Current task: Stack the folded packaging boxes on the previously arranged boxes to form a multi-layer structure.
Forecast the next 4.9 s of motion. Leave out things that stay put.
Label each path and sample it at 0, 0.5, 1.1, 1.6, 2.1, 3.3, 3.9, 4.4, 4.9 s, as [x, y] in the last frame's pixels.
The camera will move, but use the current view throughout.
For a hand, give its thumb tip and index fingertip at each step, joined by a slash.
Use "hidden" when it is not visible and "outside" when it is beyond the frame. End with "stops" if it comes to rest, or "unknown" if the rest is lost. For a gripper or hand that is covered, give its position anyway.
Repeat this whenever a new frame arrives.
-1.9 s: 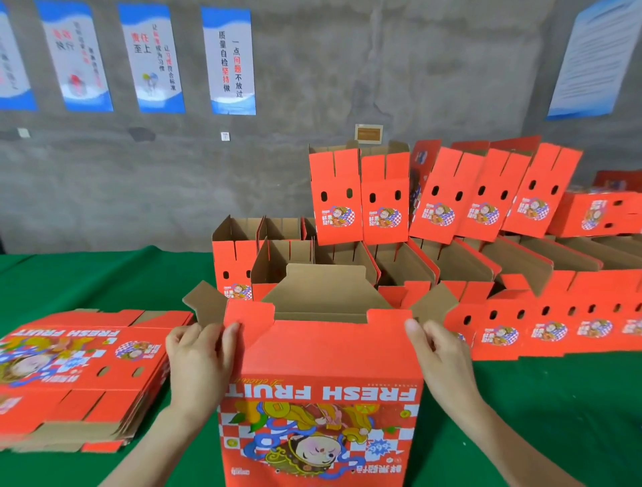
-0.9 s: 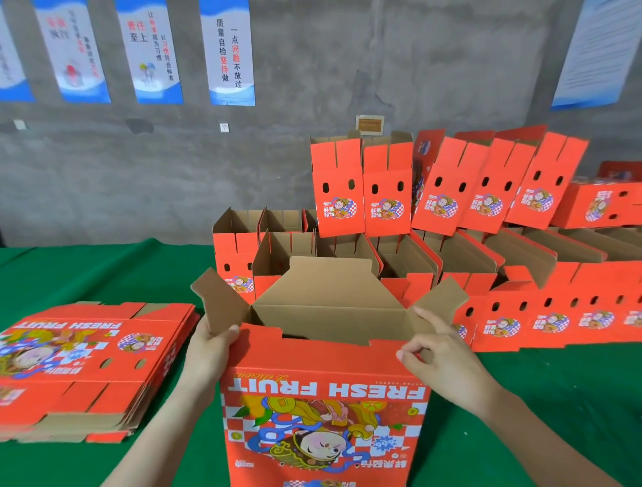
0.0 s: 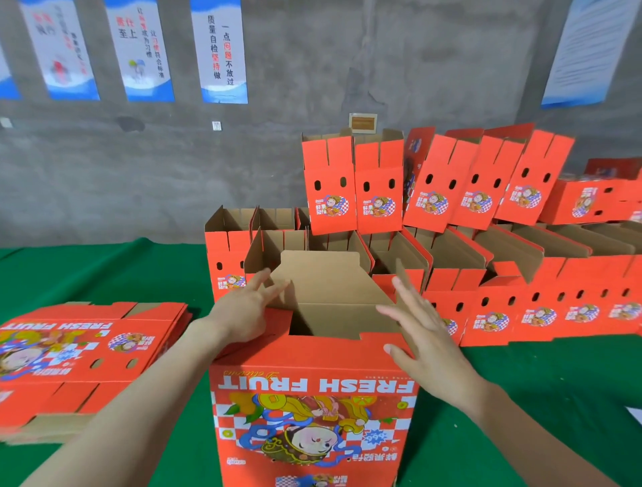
red Fresh Fruit cardboard box: [313, 382] [313, 391] [313, 395] [317, 395] [313, 402] [241, 328] [179, 225] [163, 197] [250, 170]
left hand: [254, 313]/[287, 275] [252, 311]/[267, 286] [288, 333]/[276, 291] [294, 338]/[280, 292] [252, 326]/[243, 346] [82, 352]/[115, 346] [143, 296]/[173, 285] [132, 249]/[159, 252] [232, 224]/[228, 208]
right hand: [384, 343]/[371, 308] [380, 342]/[369, 327] [372, 310]/[371, 290] [361, 327]/[369, 300] [389, 296]/[394, 298] [342, 378]/[353, 292] [201, 297]/[202, 241] [187, 250]/[176, 212] [269, 200]/[250, 179]

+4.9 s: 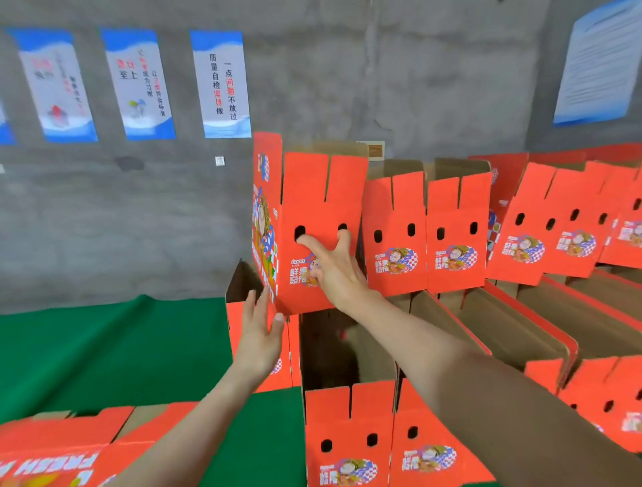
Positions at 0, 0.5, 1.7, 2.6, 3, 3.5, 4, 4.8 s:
red Fresh Fruit cardboard box: [306, 229] [339, 228] [326, 231] stops
red Fresh Fruit cardboard box: [80, 452] [80, 452] [80, 452] outside outside outside outside outside
left hand: [278, 309]/[269, 281] [322, 356]/[306, 318] [277, 353]/[275, 339] outside outside outside outside outside
right hand: [325, 265]/[299, 239] [345, 252]/[326, 225] [288, 266]/[290, 244] outside outside/[160, 480] outside/[311, 461] outside/[457, 470] outside

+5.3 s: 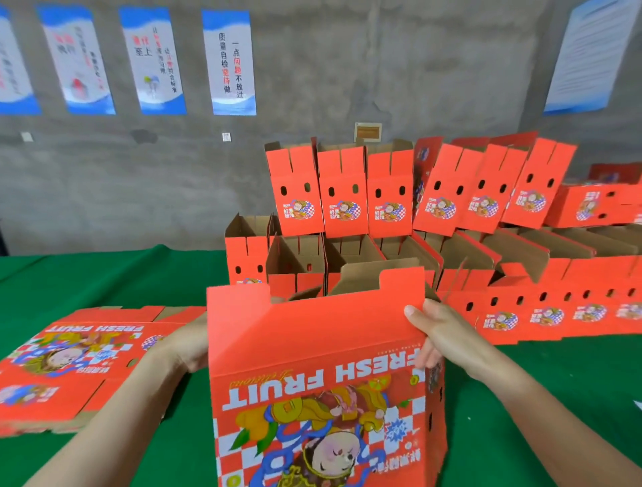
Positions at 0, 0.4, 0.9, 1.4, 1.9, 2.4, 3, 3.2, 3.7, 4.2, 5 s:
red Fresh Fruit cardboard box: [326, 387] [340, 373] [361, 392] [361, 389] [364, 387] [357, 383] [359, 382] [361, 384] [365, 397] [360, 396] [360, 400]
right hand: [400, 305]/[399, 312] [421, 315]/[423, 329] [432, 326]/[433, 350] [421, 335]/[430, 307] [411, 334]/[366, 294] [395, 331]/[378, 294] [415, 343]/[399, 335] [415, 339]/[405, 344] [413, 321]/[412, 331] [386, 336]/[393, 305] [415, 300]/[414, 298]

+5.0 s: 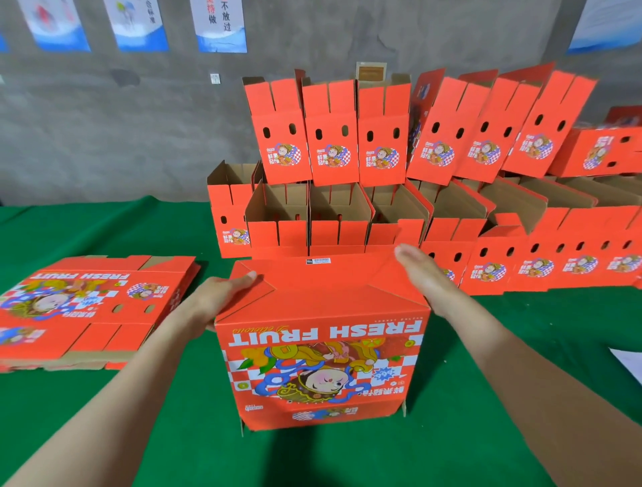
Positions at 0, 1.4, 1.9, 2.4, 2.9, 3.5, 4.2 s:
red Fresh Fruit cardboard box: [323, 341] [202, 230] [140, 178] [183, 122] [234, 132] [229, 130] [226, 130]
red Fresh Fruit cardboard box: [88, 304] [88, 304] [88, 304] [88, 304] [88, 304] [88, 304] [37, 255]
left hand: [262, 276]/[253, 299] [108, 301]/[154, 308] [111, 234]/[142, 237] [172, 179]/[162, 147] [223, 189]/[219, 162] [219, 195]/[213, 170] [101, 284]/[100, 281]
right hand: [395, 246]/[396, 246] [235, 283]/[216, 225] [153, 223]/[121, 187] [201, 155]/[175, 125] [236, 155]/[222, 127] [229, 166]/[211, 142] [162, 233]/[154, 208]

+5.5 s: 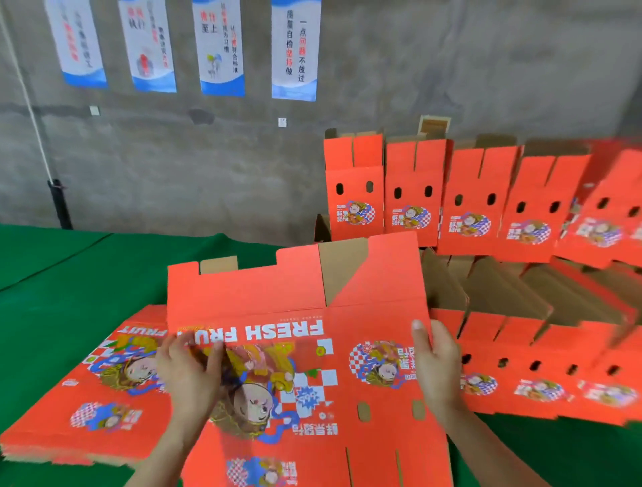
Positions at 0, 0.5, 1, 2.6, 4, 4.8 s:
red Fresh Fruit cardboard box: [311, 372] [403, 394] [428, 410] [447, 437] [445, 436] [444, 445]
left hand: [220, 343]/[197, 342] [324, 344]/[324, 336] [370, 369]/[371, 358] [408, 384]/[409, 387] [464, 425]/[484, 336] [485, 402]/[499, 339]
right hand: [415, 322]/[421, 344] [609, 363]/[637, 342] [559, 387]/[570, 390] outside [633, 352]/[590, 321] [634, 421]/outside

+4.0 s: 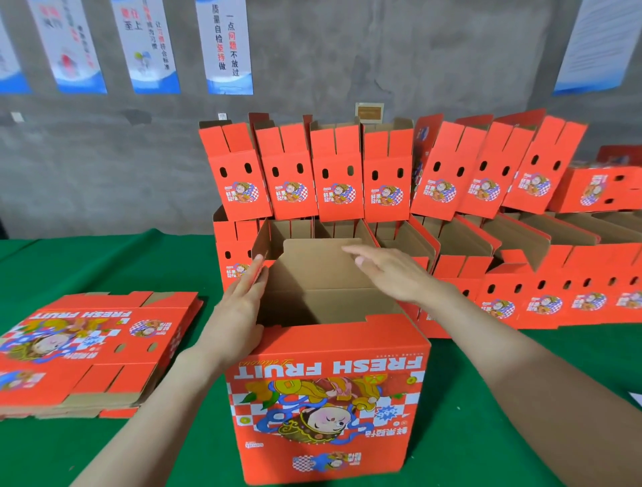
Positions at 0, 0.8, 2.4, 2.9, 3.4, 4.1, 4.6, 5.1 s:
red Fresh Fruit cardboard box: [326, 367] [326, 372] [325, 382] [310, 349] [321, 306] [365, 206] [373, 195] [521, 151]
left hand: [253, 325]/[267, 262] [274, 309]/[284, 264] [253, 314]/[261, 321] unknown
right hand: [355, 258]/[343, 244] [374, 308]/[387, 287] [417, 333]/[412, 359] [414, 322]/[395, 313] [392, 359]/[407, 262] [362, 280]/[370, 219] [343, 262]/[378, 228] [486, 199]/[525, 182]

